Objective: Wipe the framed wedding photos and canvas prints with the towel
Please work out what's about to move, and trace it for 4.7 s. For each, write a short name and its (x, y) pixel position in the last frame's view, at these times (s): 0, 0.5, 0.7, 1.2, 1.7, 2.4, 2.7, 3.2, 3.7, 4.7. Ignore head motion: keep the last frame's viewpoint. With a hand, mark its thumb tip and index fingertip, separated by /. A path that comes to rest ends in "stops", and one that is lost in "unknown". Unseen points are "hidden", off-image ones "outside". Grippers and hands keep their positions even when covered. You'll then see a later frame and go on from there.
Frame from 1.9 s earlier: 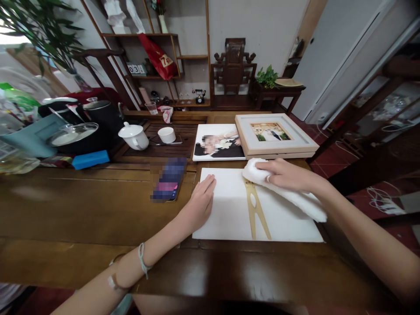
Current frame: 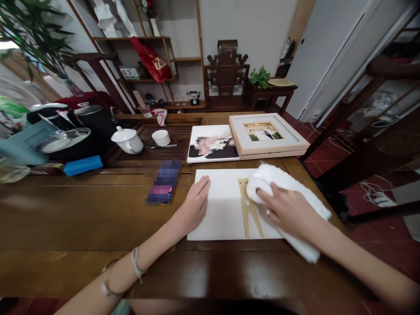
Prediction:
white towel: (289, 206) (282, 200) (285, 203) (287, 209) (292, 243) (293, 241) (280, 203) (245, 217) (252, 219) (245, 193)
right hand: (267, 206)/(257, 197) (254, 187)/(252, 180) (259, 193)/(252, 184) (260, 198)/(252, 190) (276, 241)/(254, 226) (278, 235)/(258, 227) (258, 192)/(251, 192) (257, 242)/(237, 248) (237, 252)/(222, 246) (238, 216)/(220, 209)

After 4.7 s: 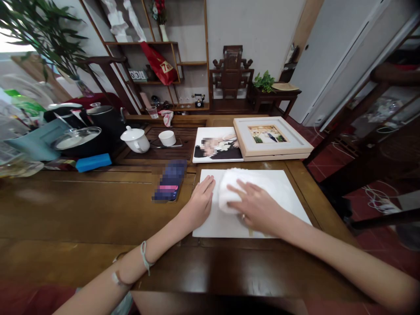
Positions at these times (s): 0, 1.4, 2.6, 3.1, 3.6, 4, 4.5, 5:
white towel: (249, 192) (238, 184) (260, 180) (250, 229) (249, 218) (255, 181) (248, 238) (254, 205)
right hand: (242, 215)/(225, 207) (230, 177)/(221, 178) (254, 180)/(244, 179) (243, 258)/(229, 249) (230, 240)/(221, 232) (245, 194)/(230, 188) (251, 266)/(238, 266) (260, 232)/(238, 230)

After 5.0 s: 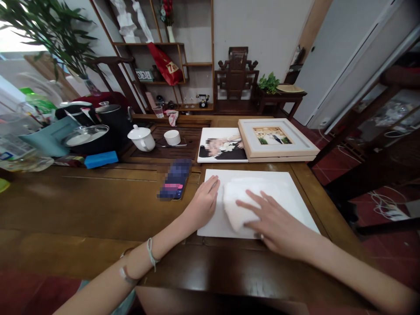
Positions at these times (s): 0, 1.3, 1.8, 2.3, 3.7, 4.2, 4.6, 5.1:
white towel: (259, 206) (283, 177) (300, 237) (289, 202) (255, 186) (248, 217) (251, 201) (255, 190)
right hand: (265, 232)/(242, 230) (282, 194)/(274, 189) (282, 242)/(267, 230) (262, 193)/(255, 185) (243, 200)/(231, 191) (243, 252)/(228, 243) (241, 233)/(227, 223) (251, 212)/(239, 207)

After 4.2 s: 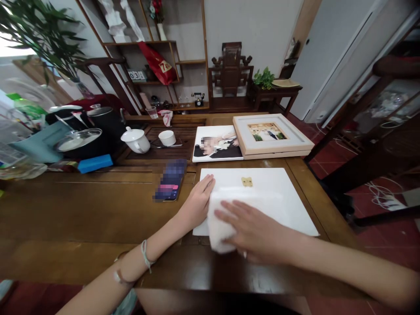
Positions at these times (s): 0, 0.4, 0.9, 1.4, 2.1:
white towel: (243, 215) (246, 199) (250, 188) (246, 213) (248, 227)
right hand: (238, 251)/(223, 241) (237, 231)/(222, 222) (246, 210)/(234, 205) (249, 237)/(237, 234) (255, 253)/(241, 253)

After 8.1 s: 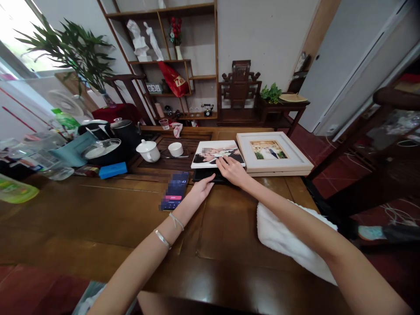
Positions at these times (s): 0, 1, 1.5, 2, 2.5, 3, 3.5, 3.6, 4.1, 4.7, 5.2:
white towel: (295, 236) (295, 236) (295, 236) (295, 236) (295, 236) (295, 236) (295, 236) (295, 236) (295, 236) (332, 232) (321, 211)
wood-framed wedding photo with golden backdrop: (270, 150) (270, 150) (270, 150) (269, 150) (270, 151) (272, 156) (271, 155) (274, 155) (283, 144) (248, 214) (230, 280)
right hand: (222, 166)/(216, 162) (218, 172)/(216, 166) (303, 158)/(304, 150) (299, 164)/(299, 164) (299, 162)/(301, 162) (304, 167)/(305, 167) (302, 164)/(306, 166) (303, 163)/(306, 165) (321, 156)/(325, 158) (344, 257)/(329, 243) (359, 256)/(356, 238)

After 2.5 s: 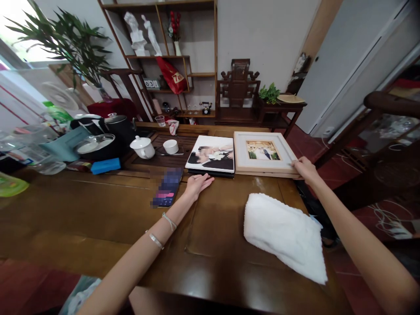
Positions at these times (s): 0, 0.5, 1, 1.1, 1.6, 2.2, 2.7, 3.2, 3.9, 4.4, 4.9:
white towel: (285, 234) (285, 234) (285, 234) (285, 234) (285, 234) (317, 230) (308, 210) (260, 216) (240, 231) (195, 247) (198, 233)
wood-framed wedding photo with golden backdrop: (263, 151) (265, 155) (264, 154) (266, 155) (275, 144) (234, 211) (214, 274) (239, 264) (246, 268) (245, 253) (240, 248)
left hand: (210, 174)/(205, 175) (209, 178)/(207, 178) (237, 173)/(231, 178) (245, 163)/(238, 166) (248, 148)/(241, 151) (195, 227)/(191, 208) (166, 285)/(167, 257) (205, 270)/(199, 253) (234, 262)/(224, 243) (185, 231)/(178, 236) (194, 228)/(193, 220)
right hand: (291, 163)/(293, 163) (295, 167)/(296, 167) (293, 164)/(297, 166) (294, 163)/(297, 165) (311, 157)/(315, 159) (321, 253)/(309, 239) (337, 252)/(335, 236) (288, 267)/(279, 256) (238, 300)/(226, 289) (282, 236)/(285, 218) (273, 226)/(274, 210)

